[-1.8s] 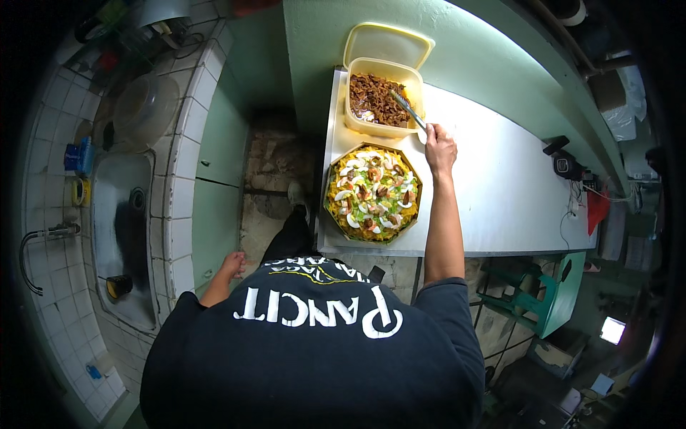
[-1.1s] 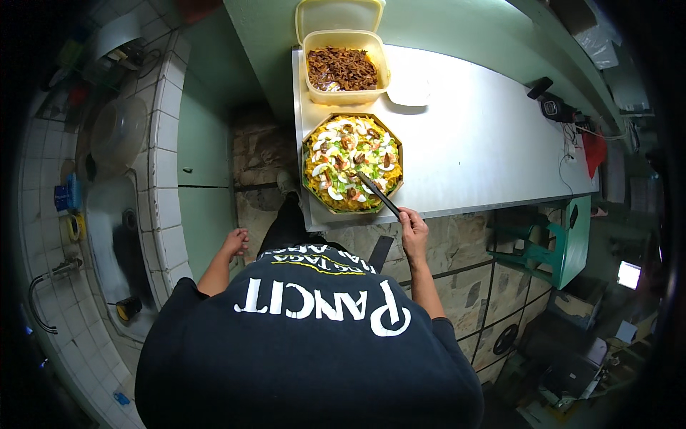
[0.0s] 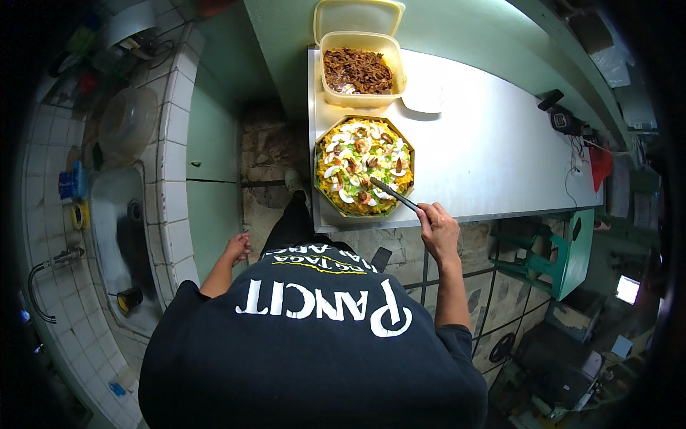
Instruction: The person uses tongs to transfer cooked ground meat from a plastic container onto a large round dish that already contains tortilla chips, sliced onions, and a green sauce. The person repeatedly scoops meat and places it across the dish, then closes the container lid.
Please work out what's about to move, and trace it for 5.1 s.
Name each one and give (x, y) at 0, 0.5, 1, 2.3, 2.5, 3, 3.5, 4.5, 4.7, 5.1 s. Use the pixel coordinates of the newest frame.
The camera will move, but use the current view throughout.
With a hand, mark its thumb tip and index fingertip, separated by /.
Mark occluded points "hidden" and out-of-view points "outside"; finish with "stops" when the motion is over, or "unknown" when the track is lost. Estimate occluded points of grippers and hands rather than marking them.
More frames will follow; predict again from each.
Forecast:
metal tongs: (398, 196) (407, 192) (393, 194) (397, 195) (393, 195) (401, 184) (395, 191) (408, 196) (398, 193) (411, 194)
right hand: (420, 210)/(420, 208) (427, 205)/(427, 203) (412, 209)/(415, 207) (416, 208)/(420, 208) (411, 208)/(416, 209) (423, 201)/(424, 198) (420, 202)/(419, 194) (429, 206)/(429, 197) (419, 202)/(419, 194) (432, 204)/(432, 195)

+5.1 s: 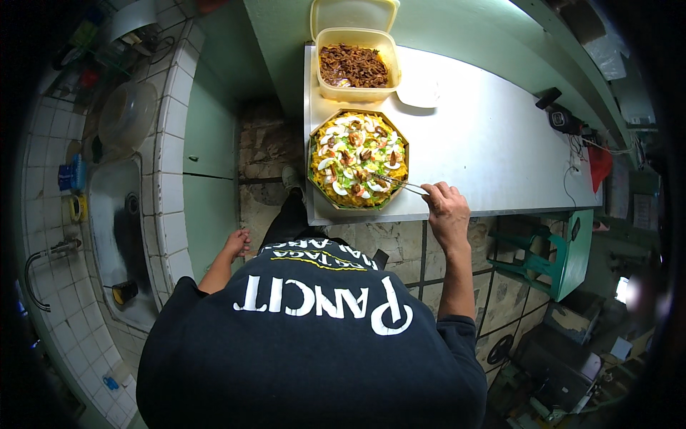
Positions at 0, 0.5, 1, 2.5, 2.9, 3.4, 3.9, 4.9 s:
metal tongs: (405, 186) (301, 117) (359, 52) (378, 69) (357, 60) (360, 61) (413, 118) (411, 91)
left hand: (246, 232)/(249, 229) (249, 224)/(251, 220) (244, 247)/(245, 244) (252, 245)/(253, 242) (241, 227)/(243, 226) (243, 231)/(246, 230) (325, 81)/(313, 40) (240, 233)/(239, 228)
right hand: (426, 196)/(426, 187) (324, 135)/(327, 123) (376, 67)/(378, 68) (394, 72)/(398, 74) (368, 63)/(376, 69) (372, 59)/(379, 67) (435, 137)/(436, 134) (428, 103)/(427, 107)

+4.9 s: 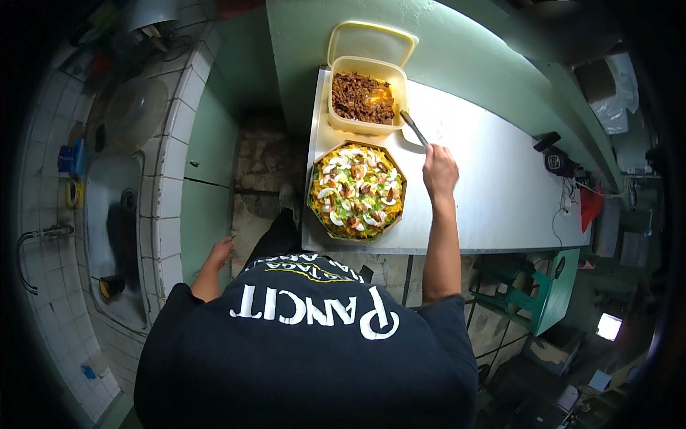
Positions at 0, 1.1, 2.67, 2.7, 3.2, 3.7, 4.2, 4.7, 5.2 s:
metal tongs: (416, 131) (397, 224) (386, 234) (387, 234) (387, 229) (389, 227) stops
left hand: (232, 244)/(231, 239) (244, 241)/(244, 235) (240, 247)/(240, 242) stops
right hand: (431, 146)/(430, 148) (418, 242)/(419, 238) (398, 259)/(404, 249) (399, 259)/(405, 249) (403, 251)/(403, 246) (406, 250)/(408, 239) (412, 248)/(412, 242) (408, 245)/(408, 242) (413, 242)/(411, 240)

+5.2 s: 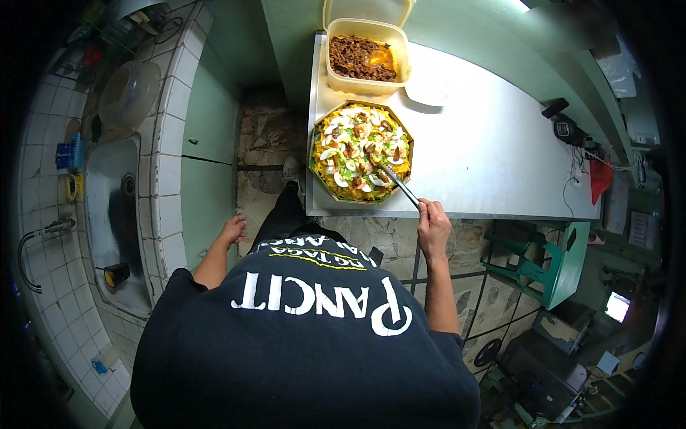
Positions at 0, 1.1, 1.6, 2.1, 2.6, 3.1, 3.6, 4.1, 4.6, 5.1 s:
metal tongs: (402, 187) (400, 73) (396, 65) (432, 159) (413, 194) (403, 199) (397, 184) (408, 101) (348, 57) (387, 59)
left hand: (245, 223)/(246, 218) (265, 179)/(270, 174) (249, 121)/(225, 97) (227, 225)/(225, 221) (250, 211)/(250, 204) (241, 223)/(241, 219) (243, 221)/(243, 216) (240, 224)/(240, 219) (232, 224)/(232, 220) (232, 218)/(232, 214)
right hand: (423, 203)/(421, 201) (416, 87)/(418, 87) (411, 70)/(415, 74) (452, 184)/(451, 182) (427, 216)/(429, 212) (420, 224)/(424, 216) (416, 206)/(418, 199) (431, 126)/(432, 120) (369, 61)/(370, 63) (397, 64)/(402, 68)

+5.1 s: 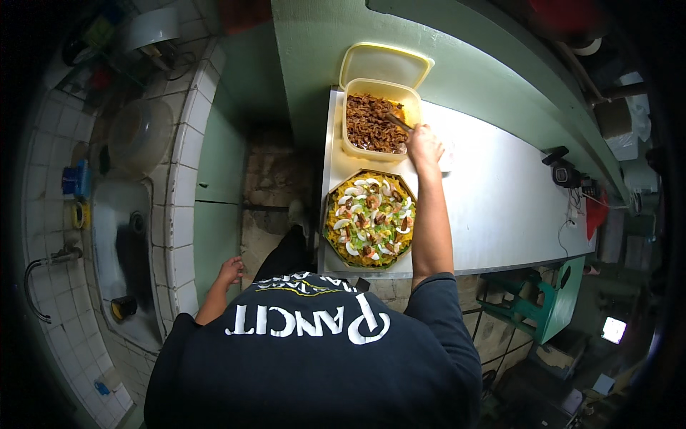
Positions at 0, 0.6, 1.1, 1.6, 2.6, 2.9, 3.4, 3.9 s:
metal tongs: (401, 123) (405, 118) (399, 126) (425, 146) (407, 123) (419, 121) (431, 167) (406, 246)
left hand: (240, 263)/(240, 258) (242, 264)/(242, 258) (243, 271)/(243, 265) (247, 264)/(247, 259) (297, 122)/(264, 84) (284, 212)/(279, 180) (240, 272)/(238, 266) (251, 265)/(249, 258)
right hand: (410, 130)/(414, 133) (417, 121)/(423, 124) (415, 129)/(420, 134) (445, 166)/(444, 164) (422, 129)/(424, 133) (440, 141)/(436, 141) (449, 194)/(445, 191) (422, 264)/(421, 262)

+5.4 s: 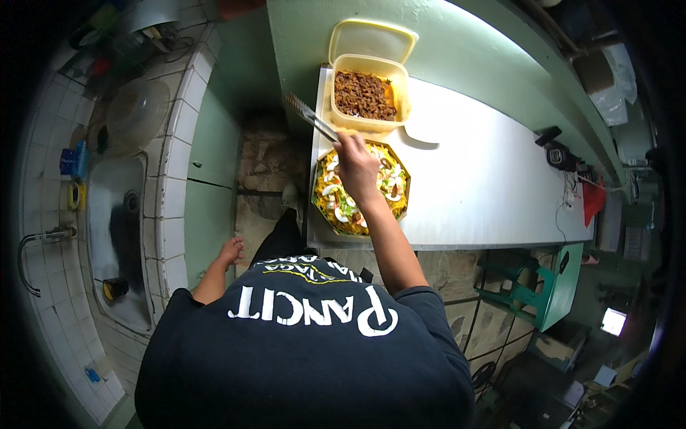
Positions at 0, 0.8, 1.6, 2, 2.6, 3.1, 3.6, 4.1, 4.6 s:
metal tongs: (314, 119) (361, 74) (382, 219) (382, 218) (381, 91) (392, 92) (378, 107) (411, 94) (403, 87)
left hand: (242, 245)/(242, 239) (232, 239)/(232, 235) (244, 246)/(244, 242) (243, 250)/(244, 245) (240, 246)/(241, 240) (224, 258)/(224, 254) (230, 248)/(230, 244) stops
right hand: (338, 145)/(341, 135) (377, 85)/(377, 83) (407, 233)/(403, 232) (403, 234)/(403, 230) (394, 102)/(399, 105) (408, 100)/(412, 103) (392, 113)/(392, 109) (423, 105)/(428, 110) (415, 93)/(419, 97)

